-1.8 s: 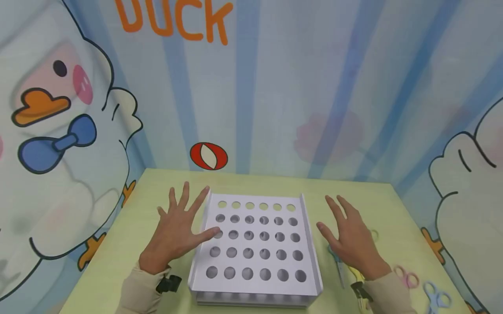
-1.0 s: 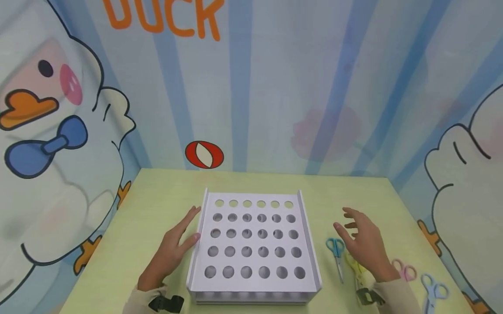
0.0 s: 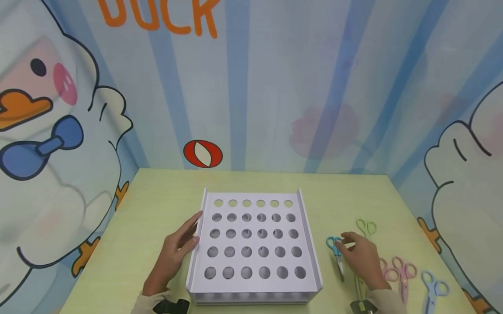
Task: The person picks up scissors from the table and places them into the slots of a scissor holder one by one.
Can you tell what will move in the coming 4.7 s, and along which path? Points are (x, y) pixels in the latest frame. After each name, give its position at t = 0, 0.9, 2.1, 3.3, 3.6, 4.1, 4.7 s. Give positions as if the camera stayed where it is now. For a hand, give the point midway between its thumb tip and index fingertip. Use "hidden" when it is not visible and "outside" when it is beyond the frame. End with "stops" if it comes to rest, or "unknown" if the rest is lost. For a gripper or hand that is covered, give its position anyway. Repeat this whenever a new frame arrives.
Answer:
small teal scissors: (337, 253) (336, 250) (334, 249) (337, 244) (337, 238) (337, 236) (335, 231)
right hand: (331, 232) (330, 243) (332, 248) (330, 243) (329, 235) (328, 232) (325, 226)

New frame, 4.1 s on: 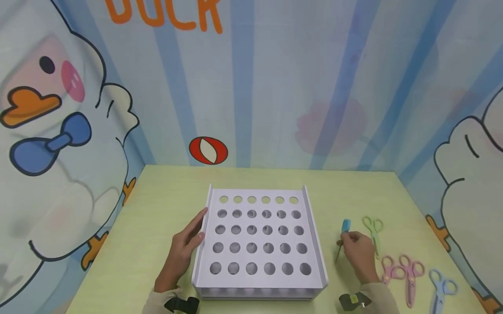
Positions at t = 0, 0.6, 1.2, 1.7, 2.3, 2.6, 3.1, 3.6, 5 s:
small teal scissors: (343, 234) (342, 228) (341, 216) (342, 202) (324, 191) (315, 194) (307, 199) (295, 210) (294, 211)
right hand: (335, 230) (332, 223) (332, 213) (331, 200) (317, 193) (307, 195) (300, 200) (299, 199) (314, 199)

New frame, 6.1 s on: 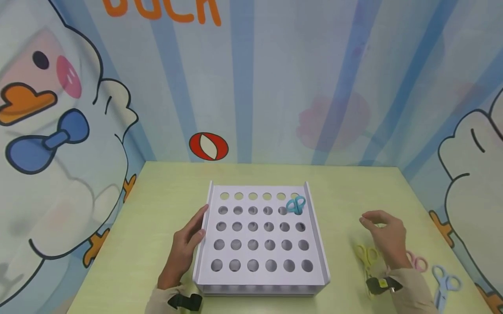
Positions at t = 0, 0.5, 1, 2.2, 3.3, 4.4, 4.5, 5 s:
light green scissors: (377, 227) (377, 227) (377, 227) (374, 226) (362, 219) (355, 211) (354, 209) (354, 202)
right hand: (352, 212) (361, 218) (367, 226) (368, 230) (355, 220) (345, 207) (344, 206) (343, 200)

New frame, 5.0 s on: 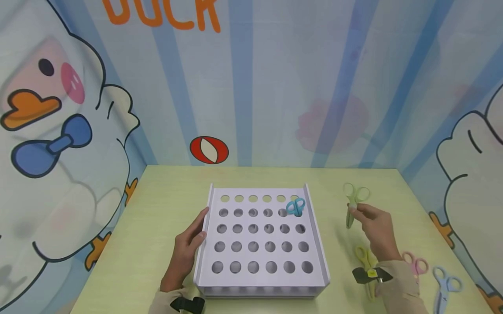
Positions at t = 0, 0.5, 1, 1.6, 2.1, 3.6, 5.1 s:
light green scissors: (353, 203) (348, 197) (325, 202) (308, 214) (306, 219) (301, 226) (301, 226)
right hand: (343, 202) (335, 200) (314, 204) (303, 214) (299, 214) (314, 209) (360, 241)

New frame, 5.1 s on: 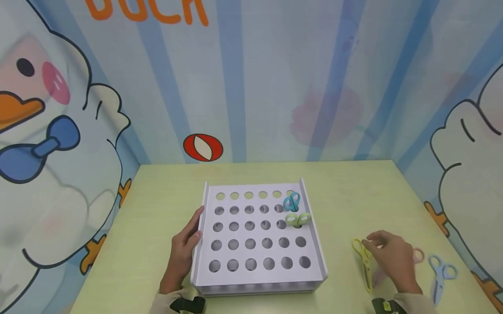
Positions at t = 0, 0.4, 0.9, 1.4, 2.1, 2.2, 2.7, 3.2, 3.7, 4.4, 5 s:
yellow scissors: (365, 259) (365, 259) (364, 259) (363, 259) (364, 260) (364, 260) (363, 257) (362, 250) (360, 244) (360, 237) (358, 230)
right hand: (356, 234) (360, 246) (357, 252) (356, 252) (357, 254) (357, 254) (356, 252) (353, 242) (351, 237) (350, 231) (347, 224)

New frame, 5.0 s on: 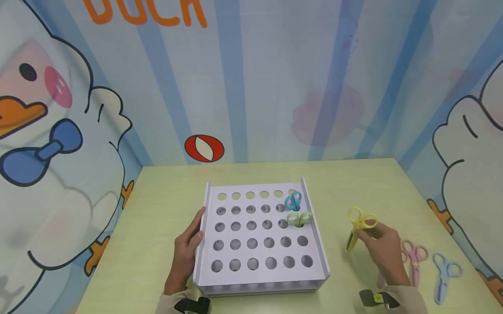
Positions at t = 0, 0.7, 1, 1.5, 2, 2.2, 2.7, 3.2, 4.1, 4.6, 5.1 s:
yellow scissors: (358, 228) (357, 220) (354, 217) (349, 213) (332, 214) (327, 214) (313, 225) (309, 232) (301, 238) stops
right hand: (349, 222) (346, 216) (344, 214) (338, 212) (323, 212) (319, 212) (308, 222) (304, 226) (302, 226) (313, 223) (338, 221)

